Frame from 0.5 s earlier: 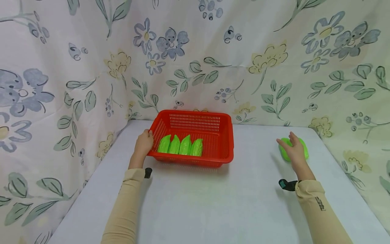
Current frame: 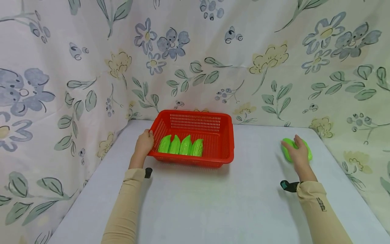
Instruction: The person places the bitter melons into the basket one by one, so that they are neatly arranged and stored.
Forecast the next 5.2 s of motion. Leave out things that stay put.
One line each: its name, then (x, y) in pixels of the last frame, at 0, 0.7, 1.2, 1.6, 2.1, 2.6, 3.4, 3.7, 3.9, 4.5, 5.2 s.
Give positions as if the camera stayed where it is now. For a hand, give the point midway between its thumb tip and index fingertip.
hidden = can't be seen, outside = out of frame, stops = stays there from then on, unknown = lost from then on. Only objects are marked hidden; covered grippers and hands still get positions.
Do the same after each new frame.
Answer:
green bitter melon: (288, 150) (283, 149) (281, 147) (276, 141) (270, 134) (262, 127) (243, 120) (233, 119) (228, 119) (218, 120) (211, 130)
right hand: (292, 138) (286, 143) (285, 144) (281, 138) (275, 131) (267, 124) (247, 116) (236, 115) (230, 115) (219, 115) (209, 125)

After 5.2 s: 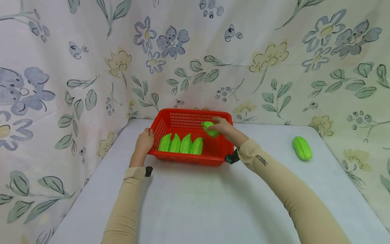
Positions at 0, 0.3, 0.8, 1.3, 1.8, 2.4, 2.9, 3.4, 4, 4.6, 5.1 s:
green bitter melon: (211, 129) (211, 132) (208, 136) (207, 138) (207, 145) stops
right hand: (209, 124) (207, 128) (202, 136) (201, 138) (201, 136) (205, 138) (205, 139) (206, 139) (206, 138) (207, 136) (208, 133)

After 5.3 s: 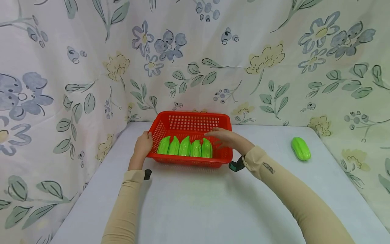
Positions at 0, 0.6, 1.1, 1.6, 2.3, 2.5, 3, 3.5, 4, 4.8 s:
right hand: (208, 133) (209, 128) (218, 125) (238, 124) (280, 126) (291, 128) (312, 134) (310, 144) (305, 146) (304, 144)

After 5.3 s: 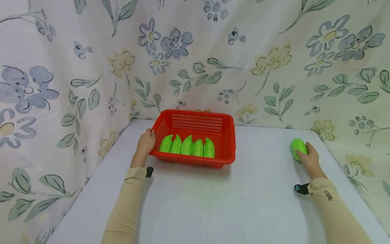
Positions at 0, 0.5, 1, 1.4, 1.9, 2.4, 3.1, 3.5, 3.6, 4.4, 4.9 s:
green bitter melon: (299, 149) (293, 143) (280, 136) (271, 130) (264, 126) (255, 124) (241, 121) (231, 122) (229, 123) (220, 132) (220, 137)
right hand: (305, 146) (298, 140) (285, 132) (276, 127) (269, 122) (260, 120) (244, 118) (234, 118) (232, 119) (219, 128) (216, 133)

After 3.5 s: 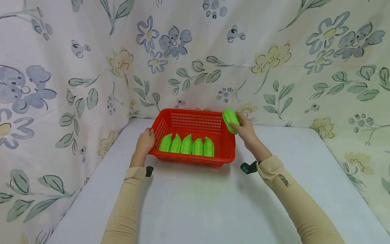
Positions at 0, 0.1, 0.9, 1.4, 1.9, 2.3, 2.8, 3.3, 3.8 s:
green bitter melon: (231, 121) (229, 121) (220, 131) (219, 136) (219, 141) (219, 144) (219, 146) stops
right hand: (234, 117) (231, 117) (218, 127) (215, 132) (215, 138) stops

